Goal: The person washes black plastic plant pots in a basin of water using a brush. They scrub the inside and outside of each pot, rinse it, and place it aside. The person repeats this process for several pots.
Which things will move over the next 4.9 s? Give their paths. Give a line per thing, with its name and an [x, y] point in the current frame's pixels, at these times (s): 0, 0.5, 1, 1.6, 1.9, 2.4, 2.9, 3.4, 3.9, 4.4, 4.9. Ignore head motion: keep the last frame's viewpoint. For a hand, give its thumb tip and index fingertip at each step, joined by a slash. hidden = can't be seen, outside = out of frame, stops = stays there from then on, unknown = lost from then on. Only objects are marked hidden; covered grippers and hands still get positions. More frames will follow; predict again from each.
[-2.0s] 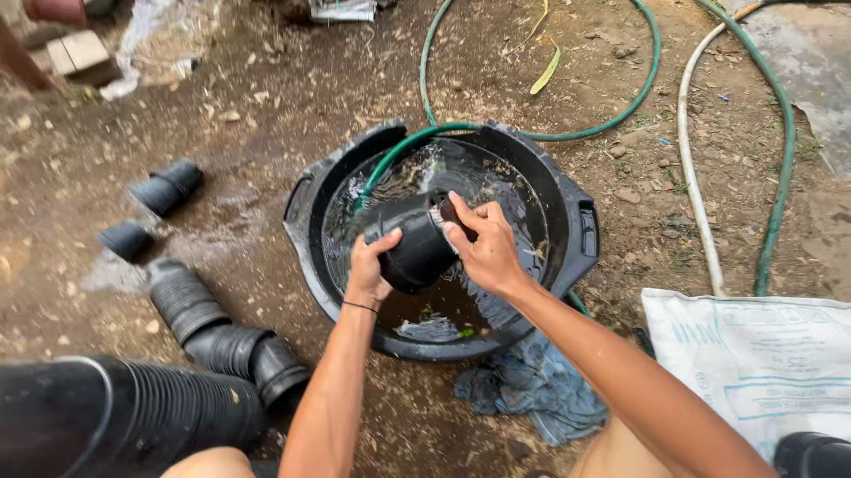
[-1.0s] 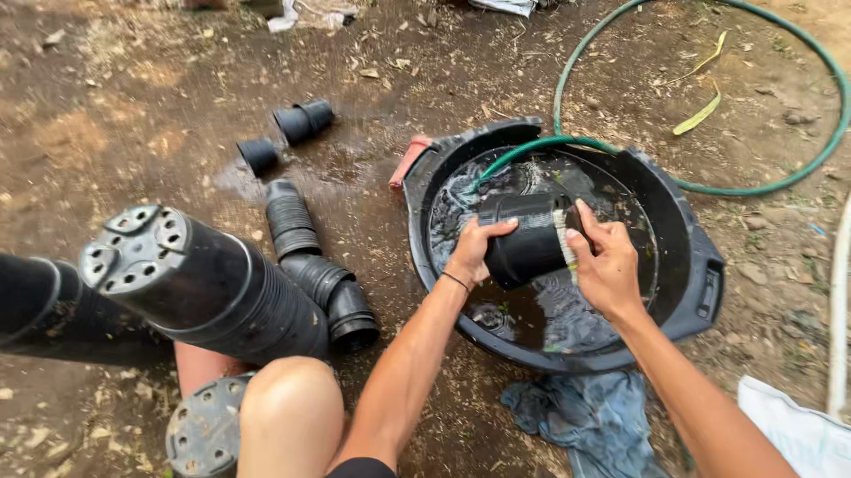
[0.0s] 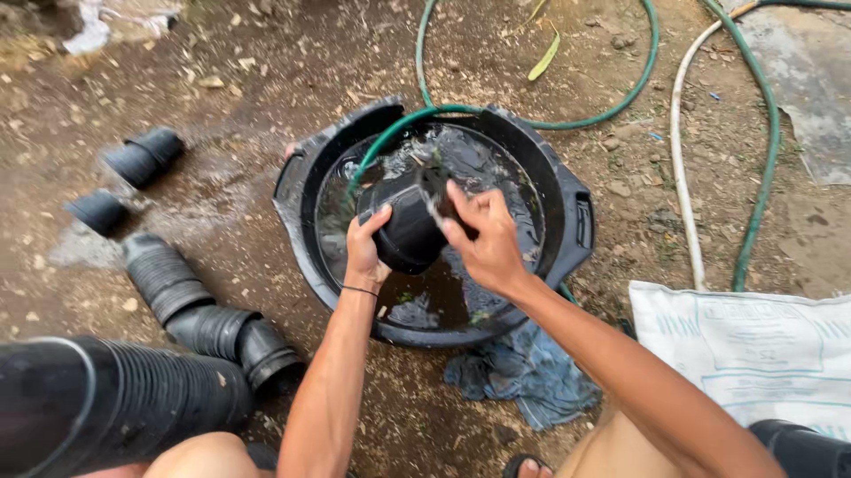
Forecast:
black plastic plant pot: [403, 223] [394, 238] [448, 246] [500, 244] [501, 248] [462, 207] [423, 155] [392, 198] [387, 183] [374, 187] [417, 179]
small scrub brush: [437, 197] [505, 218] [526, 212] [532, 201] [522, 200] [493, 166] [501, 140] [507, 100] [456, 152] [374, 237] hidden
left hand: [382, 206]/[388, 194] [374, 202]/[372, 207] [445, 242]/[423, 225] [490, 284]/[491, 281] [475, 279]/[469, 279] [427, 235]/[446, 206] [412, 193]/[366, 133] [407, 197]/[338, 166] [392, 178]/[339, 165] [366, 179]/[330, 151] [383, 162]/[377, 152]
right hand: [450, 232]/[454, 196] [497, 232]/[498, 201] [521, 226]/[527, 193] [508, 221]/[550, 195] [516, 221]/[543, 188] [486, 179]/[506, 146] [481, 141]/[508, 123] [533, 55]/[513, 82] [454, 160]/[459, 137] [374, 251]/[383, 217] [392, 199]/[402, 162]

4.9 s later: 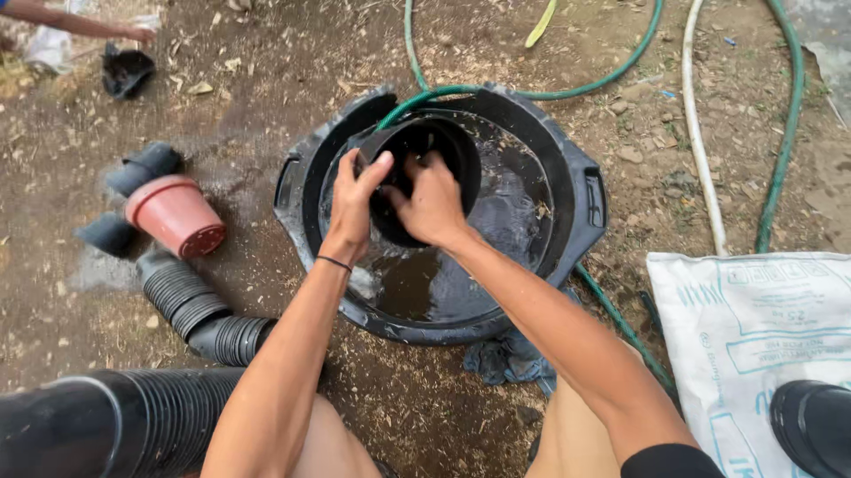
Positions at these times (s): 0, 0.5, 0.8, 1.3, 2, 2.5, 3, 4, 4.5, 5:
black plastic plant pot: [420, 173] [446, 174] [459, 173] [487, 184] [483, 182] [487, 181] [476, 204] [450, 183] [470, 218] [459, 241]
small scrub brush: hidden hidden hidden hidden hidden hidden hidden [486, 156] [457, 221] [436, 268]
left hand: [381, 160]/[374, 148] [420, 156]/[406, 150] [439, 165]/[412, 158] [481, 189]/[426, 166] [455, 184]/[432, 164] [459, 186]/[428, 175] [471, 205]/[428, 170] [409, 173]/[415, 174] [450, 194]/[429, 187] [447, 212]/[431, 188]
right hand: [395, 196]/[402, 155] [415, 181]/[437, 164] [434, 182]/[433, 171] [455, 195]/[456, 182] [447, 183]/[445, 167] [448, 190]/[446, 176] [477, 240]/[477, 224] [483, 186]/[483, 138] [467, 214]/[460, 195] [427, 242]/[439, 259]

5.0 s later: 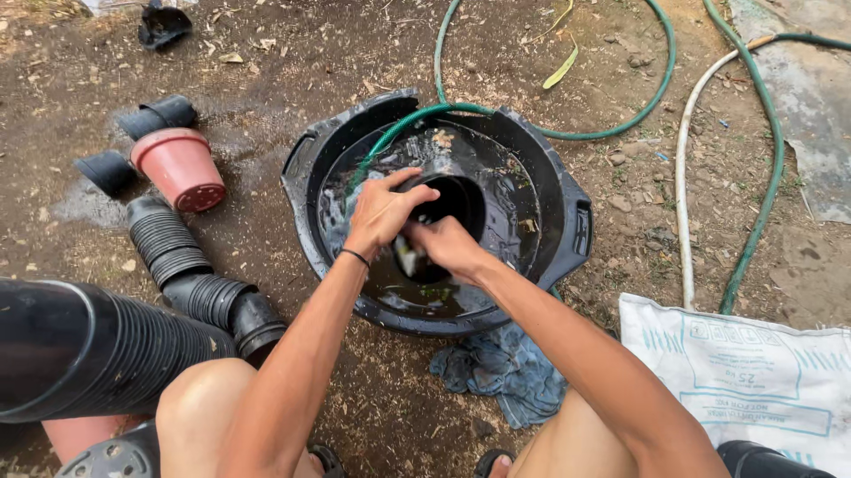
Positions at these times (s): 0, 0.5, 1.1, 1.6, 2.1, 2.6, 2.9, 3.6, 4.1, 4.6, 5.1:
black plastic plant pot: [436, 226] [433, 229] [428, 188] [462, 189] [456, 173] [402, 215] [427, 247] [459, 213] [470, 209] [464, 208] [441, 241]
small scrub brush: [411, 252] [410, 250] [409, 247] [417, 196] [463, 228] [493, 250] [509, 258] [531, 225] [486, 235] [540, 204] [529, 207]
left hand: [430, 195]/[421, 175] [414, 199]/[416, 168] [361, 167]/[392, 136] [382, 175]/[415, 163] [458, 224]/[413, 151] [423, 227]/[372, 177] [450, 248]/[400, 214] [455, 251]/[446, 184] [463, 253]/[466, 185] [442, 242]/[478, 222] [425, 274]/[450, 219]
right hand: [408, 226]/[415, 245] [423, 250]/[432, 238] [401, 246]/[415, 228] [420, 189]/[422, 167] [466, 178]/[450, 191] [495, 273]/[494, 245] [510, 276]/[514, 239] [522, 241]/[542, 221] [529, 246]/[511, 210] [543, 217]/[557, 193] [529, 221]/[541, 197]

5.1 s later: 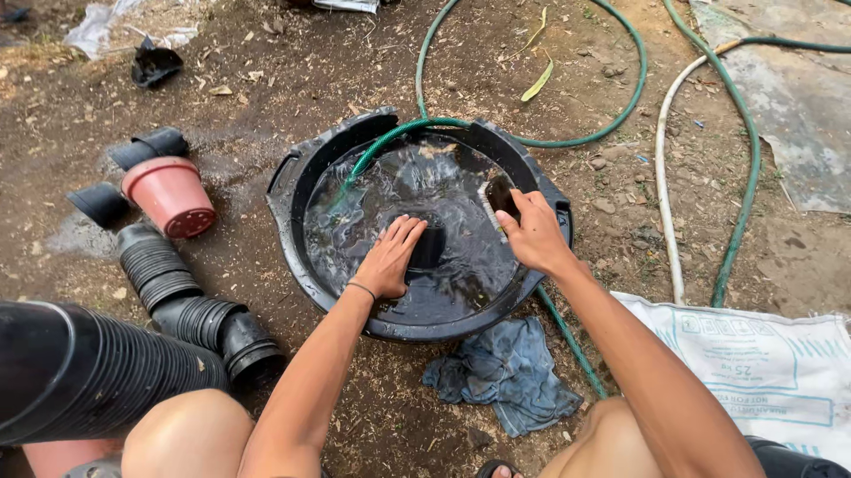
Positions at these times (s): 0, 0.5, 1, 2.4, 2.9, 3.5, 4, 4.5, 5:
black plastic plant pot: [418, 242] [393, 234] [347, 203] [457, 224] [633, 328] outside outside hidden hidden
small scrub brush: [499, 200] [484, 208] [470, 202] [562, 233] [678, 362] outside outside [577, 298] [384, 301]
left hand: [403, 275]/[424, 218] [400, 245]/[378, 200] [327, 216]/[308, 170] [448, 268]/[462, 205] [634, 378]/[624, 281] outside [587, 355]/[577, 347] [330, 271]/[347, 254] [173, 246]/[156, 228]
right hand: [499, 214]/[510, 191] [487, 217]/[497, 195] [472, 220]/[484, 193] [530, 246]/[541, 222] [620, 385]/[695, 326] outside outside [554, 304]/[563, 293] [376, 325]/[381, 284]

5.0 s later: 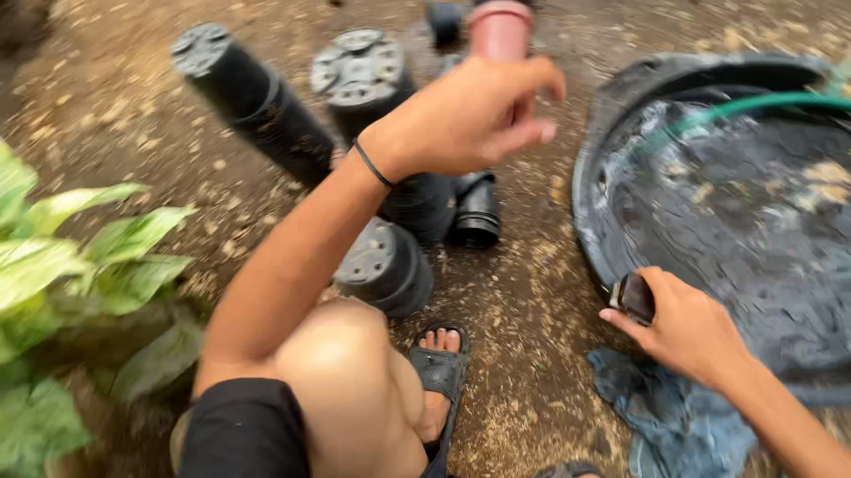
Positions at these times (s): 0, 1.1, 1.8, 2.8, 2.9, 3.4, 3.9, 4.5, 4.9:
small scrub brush: [633, 297] [617, 237] [618, 249] [445, 250] [370, 243] [348, 192] [353, 203] [331, 201] [504, 264]
black plastic plant pot: [372, 259] [370, 237] [350, 234] [354, 248] [352, 246] [310, 244] [306, 244] [304, 248] [436, 218]
left hand: [532, 138]/[530, 112] [391, 240]/[325, 200] [371, 239]/[308, 197] [375, 292]/[297, 248] [369, 293]/[296, 246] [355, 284]/[284, 240] [357, 290]/[287, 244] [361, 299]/[313, 252] [354, 298]/[324, 268]
right hand: [608, 313]/[642, 279] [586, 260]/[630, 237] [585, 268]/[627, 241] [439, 263]/[425, 238] [357, 271]/[353, 225] [299, 270]/[306, 200] [303, 276]/[304, 199] [313, 270]/[259, 223] [468, 294]/[508, 190]

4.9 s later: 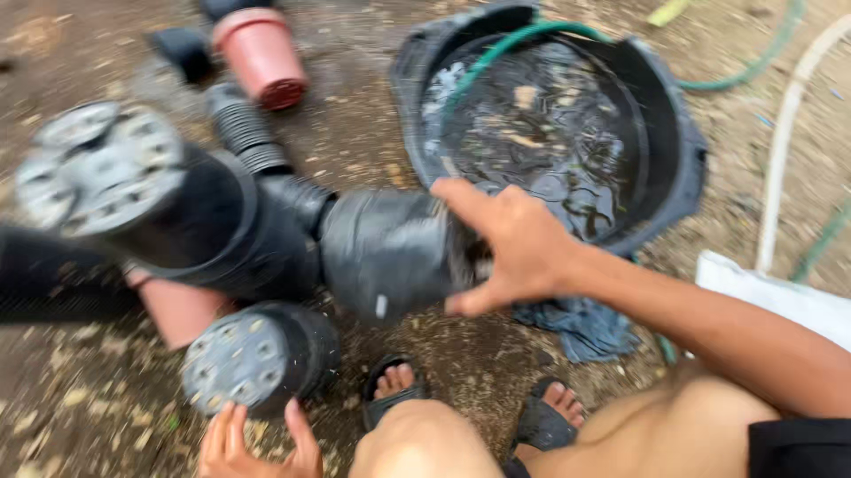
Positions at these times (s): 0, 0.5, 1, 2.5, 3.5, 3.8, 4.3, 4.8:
small scrub brush: [476, 259] hidden hidden outside hidden hidden hidden outside
black plastic plant pot: [396, 252] [661, 185] [604, 216] [683, 75] hidden hidden hidden hidden
left hand: [286, 390]/[227, 383] [470, 196]/[462, 169] [532, 182]/[522, 170] [677, 166]/[644, 189] outside outside outside outside
right hand: [456, 309]/[438, 184] [578, 210]/[626, 162] [532, 200]/[547, 205] outside unknown

